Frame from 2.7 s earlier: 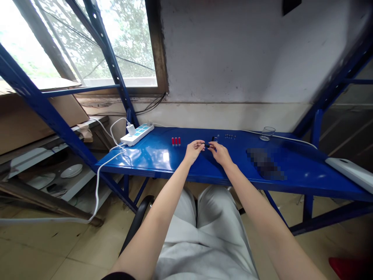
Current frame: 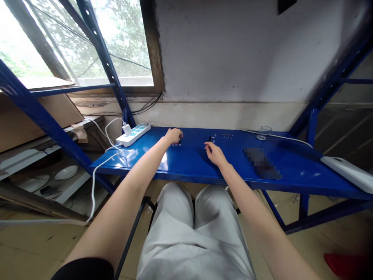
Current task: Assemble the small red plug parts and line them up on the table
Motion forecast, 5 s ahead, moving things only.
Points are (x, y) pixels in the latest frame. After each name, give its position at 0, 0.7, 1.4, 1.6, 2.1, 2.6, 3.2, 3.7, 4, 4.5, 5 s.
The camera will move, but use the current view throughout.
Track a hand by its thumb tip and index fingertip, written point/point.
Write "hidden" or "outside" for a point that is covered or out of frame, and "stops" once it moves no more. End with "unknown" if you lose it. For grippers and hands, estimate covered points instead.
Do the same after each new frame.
black plug sleeve: (210, 139) (210, 139) (210, 139) (212, 140) (199, 142) (194, 143) (193, 144) (193, 144) (193, 144) (195, 143) (198, 142)
silvery plug insert: (214, 138) (214, 138) (214, 138) (214, 138) (214, 138) (214, 138) (211, 137) (205, 142) stops
left hand: (178, 140)/(182, 139) (193, 139)/(197, 134) (209, 142)/(212, 134) (209, 141)/(211, 136) (199, 142)/(199, 140) (196, 144)/(196, 142) (196, 145)/(195, 143) (194, 145)/(194, 143) (194, 145)/(193, 143) (192, 144)/(193, 142) (195, 144)/(196, 140)
right hand: (207, 148)/(203, 144) (218, 145)/(216, 142) (216, 149)/(213, 144) (215, 149)/(213, 144) (209, 146)/(211, 142) (208, 144)/(211, 142) (213, 140)/(213, 140) (211, 141)/(210, 142) stops

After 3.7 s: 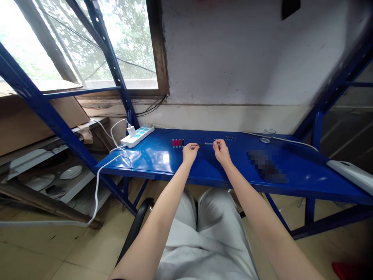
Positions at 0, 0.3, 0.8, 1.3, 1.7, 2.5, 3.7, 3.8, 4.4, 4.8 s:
black plug sleeve: (198, 145) (198, 146) (199, 145) (203, 144) (206, 144) (209, 143) (189, 143) stops
left hand: (198, 147)/(198, 145) (198, 146)/(197, 145) (196, 146)/(197, 144) (199, 146)/(199, 142) (203, 149)/(203, 139) (206, 149)/(210, 138) (185, 140)/(189, 141) (184, 140)/(188, 141) (185, 140)/(189, 141) (188, 141)/(191, 139)
right hand: (215, 143)/(214, 144) (215, 143)/(214, 144) (214, 143)/(214, 144) (213, 144)/(213, 144) (211, 147)/(210, 144) stops

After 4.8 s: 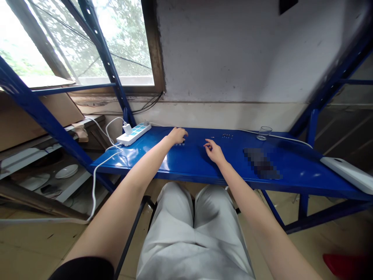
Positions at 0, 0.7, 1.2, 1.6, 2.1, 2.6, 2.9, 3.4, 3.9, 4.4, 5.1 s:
black plug sleeve: (184, 142) (184, 142) (184, 142) (184, 142) (184, 142) (184, 142) (184, 142) (183, 140) (184, 140) (200, 139) (202, 145)
left hand: (184, 139)/(188, 136) (186, 143)/(188, 148) (187, 143)/(189, 149) (187, 144)/(189, 149) (187, 142)/(189, 147) (185, 136)/(185, 133) (183, 140)/(184, 137) (182, 140)/(183, 138) (184, 138)/(185, 139) (199, 139)/(199, 138) (200, 145)/(200, 145)
right hand: (207, 147)/(204, 140) (208, 143)/(208, 149) (207, 145)/(208, 151) (206, 145)/(208, 151) (206, 145)/(208, 151) (206, 145)/(208, 152) (206, 145)/(208, 152) (206, 145)/(207, 152) (206, 145)/(208, 152) (207, 143)/(207, 146) (208, 142)/(209, 149)

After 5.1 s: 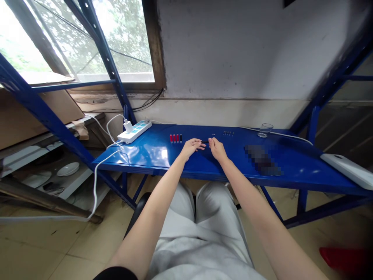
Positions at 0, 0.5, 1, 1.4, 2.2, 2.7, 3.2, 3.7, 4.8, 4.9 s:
black plug sleeve: (205, 142) (203, 141) (201, 142) (200, 141) (203, 143) (203, 142) (203, 144) (212, 137) stops
left hand: (202, 142)/(202, 142) (200, 140)/(200, 143) (199, 138)/(197, 145) (198, 137)/(195, 145) (194, 136)/(194, 142) (201, 140)/(200, 142) (202, 142)/(202, 143) (196, 140)/(196, 143) stops
right hand: (210, 139)/(210, 146) (207, 140)/(208, 147) (206, 141)/(206, 147) (205, 141)/(205, 147) (204, 145)/(202, 143) (205, 143)/(203, 142) (201, 146)/(202, 147) (209, 139)/(211, 141) (212, 141)/(212, 140) (212, 141)/(212, 140)

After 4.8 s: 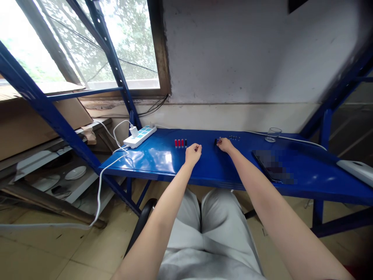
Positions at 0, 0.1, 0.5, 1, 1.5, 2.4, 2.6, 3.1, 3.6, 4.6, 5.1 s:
black plug with metal tip: (186, 143) (186, 143) (186, 143) (186, 143) (186, 143) (186, 144) (191, 141) (201, 144) (207, 147) stops
left hand: (201, 146)/(201, 151) (201, 146)/(201, 151) (201, 146)/(201, 151) (195, 134)/(195, 134) (186, 140)/(187, 139) (187, 141)/(188, 141) (191, 137)/(192, 138) (198, 142)/(199, 140) (203, 147)/(204, 145) stops
right hand: (217, 146)/(218, 145) (217, 146)/(218, 145) (220, 144)/(220, 144) (215, 147)/(212, 147) (213, 148)/(211, 148) stops

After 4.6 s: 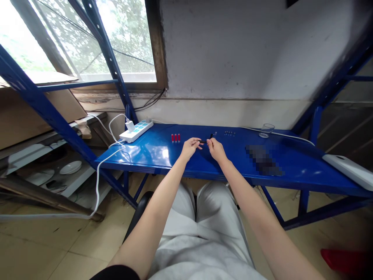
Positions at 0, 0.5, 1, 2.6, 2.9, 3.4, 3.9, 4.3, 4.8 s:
left hand: (200, 142)/(201, 140) (199, 141)/(200, 140) (201, 142)/(201, 140) (195, 138)/(194, 146) (195, 138)/(193, 146) (198, 139)/(198, 142) (197, 139)/(197, 140) (193, 136)/(192, 141) (202, 142)/(201, 143)

